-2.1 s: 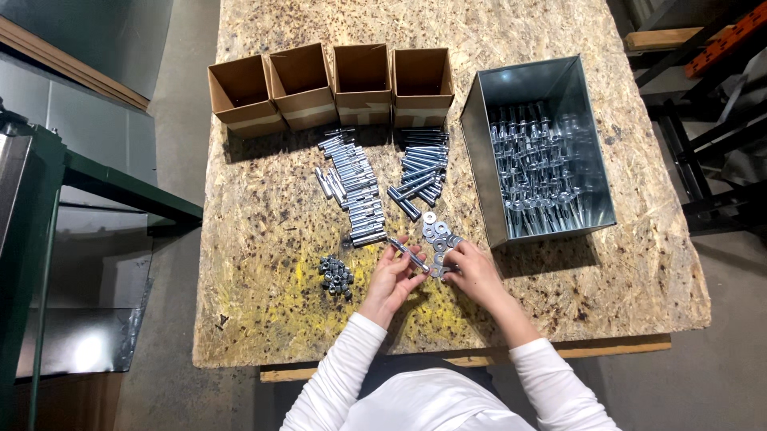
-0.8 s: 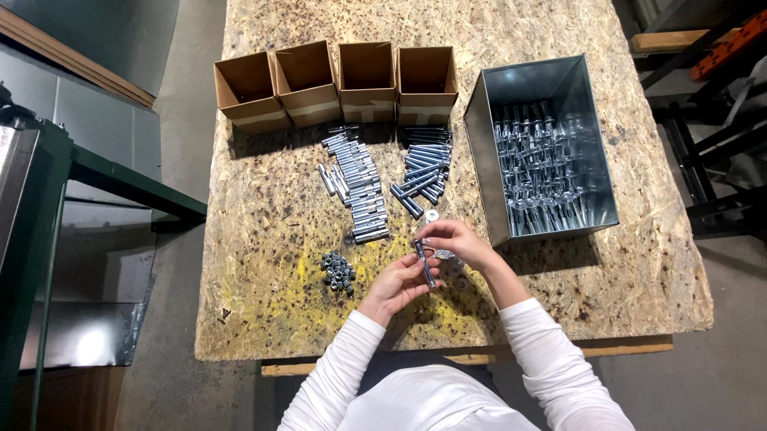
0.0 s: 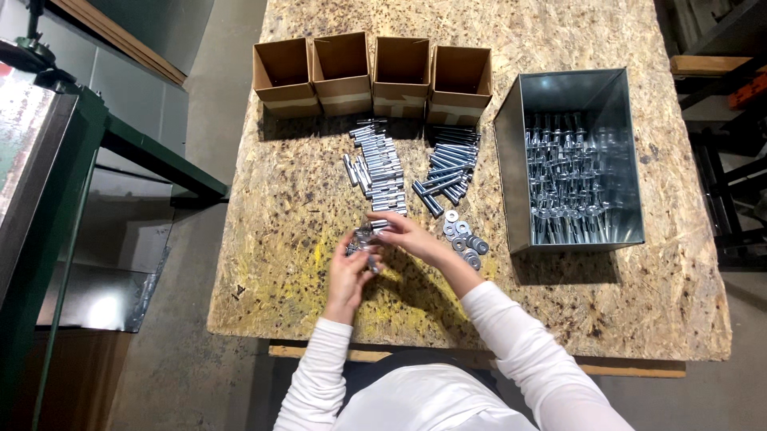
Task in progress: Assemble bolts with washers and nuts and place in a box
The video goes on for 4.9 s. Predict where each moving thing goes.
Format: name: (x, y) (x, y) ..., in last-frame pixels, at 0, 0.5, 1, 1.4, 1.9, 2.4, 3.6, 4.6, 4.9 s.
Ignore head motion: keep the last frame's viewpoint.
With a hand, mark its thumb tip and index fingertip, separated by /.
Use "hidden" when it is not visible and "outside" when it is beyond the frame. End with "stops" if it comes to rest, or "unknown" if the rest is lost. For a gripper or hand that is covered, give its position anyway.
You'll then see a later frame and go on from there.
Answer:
steel bolt with sleeve: (366, 254) (347, 252) (385, 252) (407, 248) (410, 249) (413, 250) (420, 260) (415, 271) (415, 269)
steel hex nut: hidden hidden (397, 217) (406, 223) (411, 225) (409, 228) hidden hidden hidden
left hand: (364, 253)/(352, 230) (342, 248)/(328, 229) (384, 254)/(378, 227) (409, 249)/(400, 226) (413, 248)/(412, 238) (414, 251)/(412, 235) (425, 253)/(422, 235) (419, 253)/(416, 235) (418, 252)/(414, 234)
right hand: (376, 244)/(366, 223) (367, 266)/(367, 256) (396, 220)/(393, 205) (409, 226)/(407, 216) (410, 227)/(409, 217) (407, 230)/(405, 219) (415, 232)/(416, 219) (429, 300)/(420, 285) (418, 303)/(409, 286)

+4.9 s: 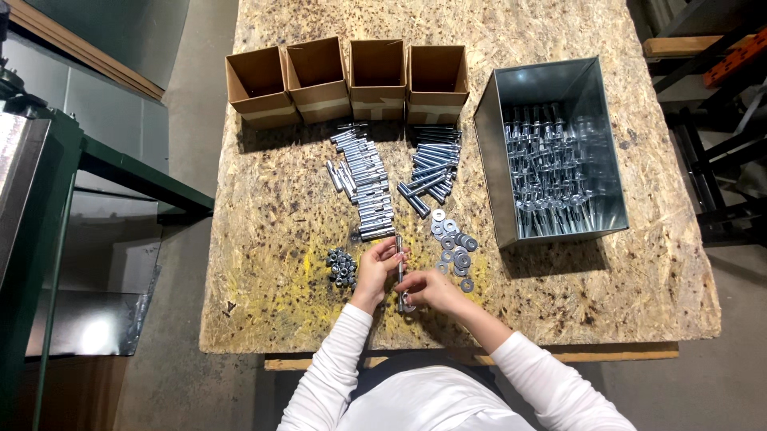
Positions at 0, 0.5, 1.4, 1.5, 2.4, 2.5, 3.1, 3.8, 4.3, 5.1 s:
steel bolt with sleeve: (400, 271) (401, 253) (407, 263) (412, 265) (411, 250) (400, 245) (382, 236) (413, 242) (415, 246) (420, 257)
flat steel washer: (407, 306) (407, 283) (428, 241) (422, 237) (421, 233) (424, 231) (412, 272) (417, 224) (415, 235) (422, 235)
left hand: (402, 253)/(398, 236) (406, 257)/(404, 237) (411, 261)/(411, 244) (418, 264)/(417, 245) (409, 264)/(410, 245) (409, 259)/(404, 240) (392, 240)/(383, 225) (423, 260)/(419, 239) (421, 262)/(421, 239) (424, 273)/(430, 252)
right hand: (406, 304)/(396, 288) (407, 278)/(402, 267) (427, 241)/(428, 223) (421, 236)/(422, 218) (422, 230)/(422, 215) (426, 229)/(427, 214) (410, 269)/(404, 248) (417, 222)/(418, 206) (417, 231)/(413, 219) (425, 233)/(418, 227)

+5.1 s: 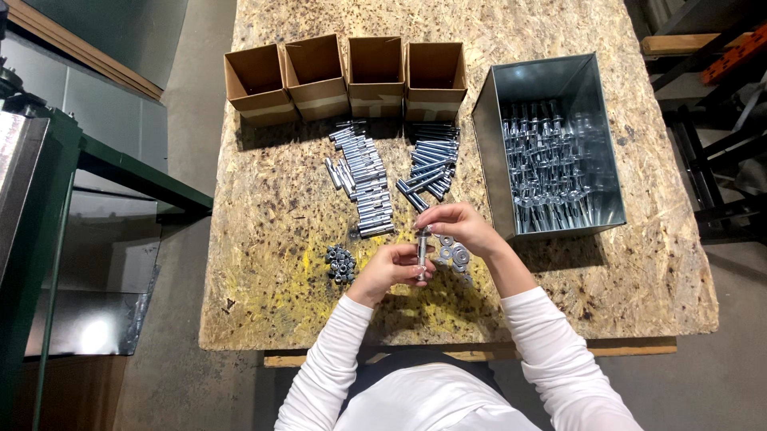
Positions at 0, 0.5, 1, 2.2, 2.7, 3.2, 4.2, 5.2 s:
steel bolt with sleeve: (422, 255) (419, 242) (421, 246) (425, 240) (426, 238) (430, 243) (535, 194) hidden
flat steel washer: (423, 233) (421, 226) (423, 228) (426, 226) (429, 223) (430, 230) (540, 181) hidden
steel hex nut: (423, 229) (421, 221) (423, 223) (427, 221) (430, 218) (431, 225) (542, 176) hidden
left hand: (425, 271)/(431, 250) (422, 261)/(422, 238) (426, 264)/(427, 242) (429, 259)/(429, 235) (432, 259)/(430, 233) (434, 261)/(432, 238) (412, 234)/(422, 229) (375, 238)/(387, 236)
right hand: (426, 231)/(419, 225) (419, 220)/(409, 212) (421, 230)/(423, 219) (425, 225)/(421, 199) (427, 223)/(415, 200) (427, 227)/(420, 212) (539, 184)/(540, 167) (520, 212)/(515, 205)

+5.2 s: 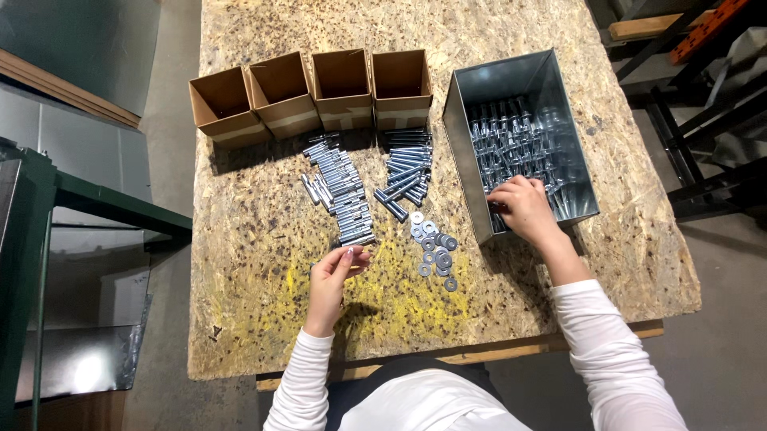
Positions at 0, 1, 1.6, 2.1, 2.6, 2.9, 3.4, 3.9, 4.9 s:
steel bolt: (405, 182) (405, 182) (403, 187) (397, 204) (385, 276) (405, 277) (454, 259) (430, 259) (397, 270)
steel anchor sleeve: (309, 189) (309, 189) (307, 186) (315, 196) (342, 257) (398, 274) (452, 255) (428, 257) (396, 269)
flat steel washer: hidden hidden hidden hidden hidden hidden hidden (417, 241) (388, 260)
left hand: (350, 251)/(362, 247) (315, 219)/(312, 211) (312, 187)/(302, 184) (329, 208)/(322, 198) (357, 260)/(344, 246) (408, 275)/(398, 264) (424, 238)/(413, 227) (418, 243)/(416, 240) (344, 299)/(344, 294)
right hand: (495, 210)/(489, 203) (424, 175)/(415, 166) (423, 187)/(419, 179) (413, 226)/(401, 216) (405, 290)/(394, 282) (416, 284)/(412, 268) (466, 278)/(464, 267) (442, 274)/(440, 265) (412, 283)/(408, 272)

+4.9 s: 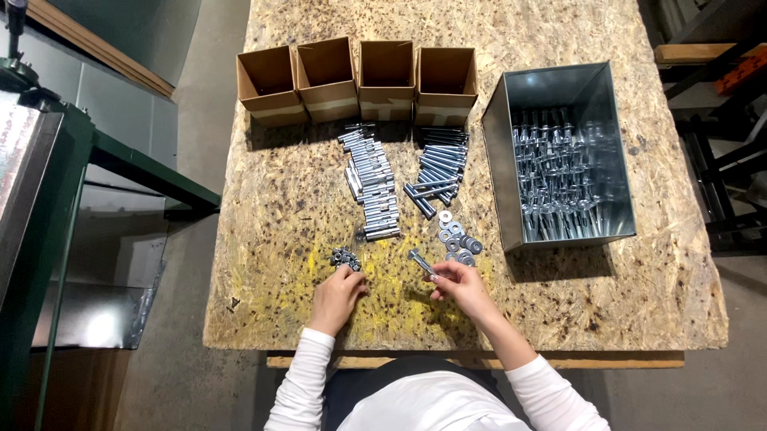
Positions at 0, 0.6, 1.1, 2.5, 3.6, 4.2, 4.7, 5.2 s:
steel bolt: (424, 265) (419, 269) (425, 267) (443, 272) (480, 284) (607, 191) hidden hidden
steel anchor sleeve: (423, 263) (420, 269) (426, 266) (446, 272) (485, 282) (612, 190) hidden hidden
flat steel washer: (413, 254) (406, 266) (410, 265) (430, 268) (470, 272) hidden hidden hidden
steel hex nut: hidden (402, 265) (406, 263) (426, 266) (467, 268) hidden hidden hidden
left hand: (364, 288)/(364, 282) (405, 268)/(409, 261) (406, 264)/(411, 261) (430, 268)/(429, 255) (473, 266)/(462, 277) (477, 241)/(484, 244) (469, 245)/(475, 247) (441, 251)/(448, 257)
right hand: (435, 280)/(432, 269) (439, 280)/(433, 267) (445, 274)/(435, 264) (461, 281)/(455, 268) (493, 299)/(483, 287) (603, 187)/(606, 174) (599, 204)/(602, 201) (629, 186)/(617, 173)

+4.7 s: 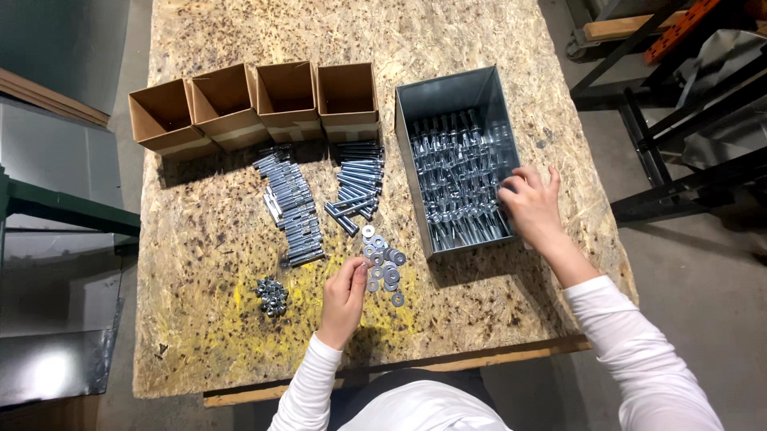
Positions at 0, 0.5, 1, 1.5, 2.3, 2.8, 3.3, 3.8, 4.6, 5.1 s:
steel bolt: (354, 204) (354, 204) (354, 204) (338, 206) (351, 256) (342, 278) (354, 276) (386, 264) (336, 288) (330, 274)
steel anchor sleeve: hidden hidden hidden hidden (313, 245) (307, 265) (350, 272) (386, 260) (336, 283) (331, 274)
left hand: (364, 268)/(372, 268) (342, 276)/(352, 279) (297, 279)/(296, 280) (268, 251)/(264, 242) (314, 265)/(310, 265) (325, 274)/(324, 262) (355, 288)/(355, 258) (372, 290)/(361, 281) (330, 265)/(330, 259) (268, 268)/(269, 258)
right hand: (502, 203)/(504, 200) (521, 185)/(508, 174) (381, 219)/(364, 213) (353, 209)/(351, 208) (355, 261)/(351, 254) (351, 291)/(348, 283) (363, 285)/(363, 268) (394, 282)/(394, 258) (343, 319)/(328, 302) (337, 299)/(321, 293)

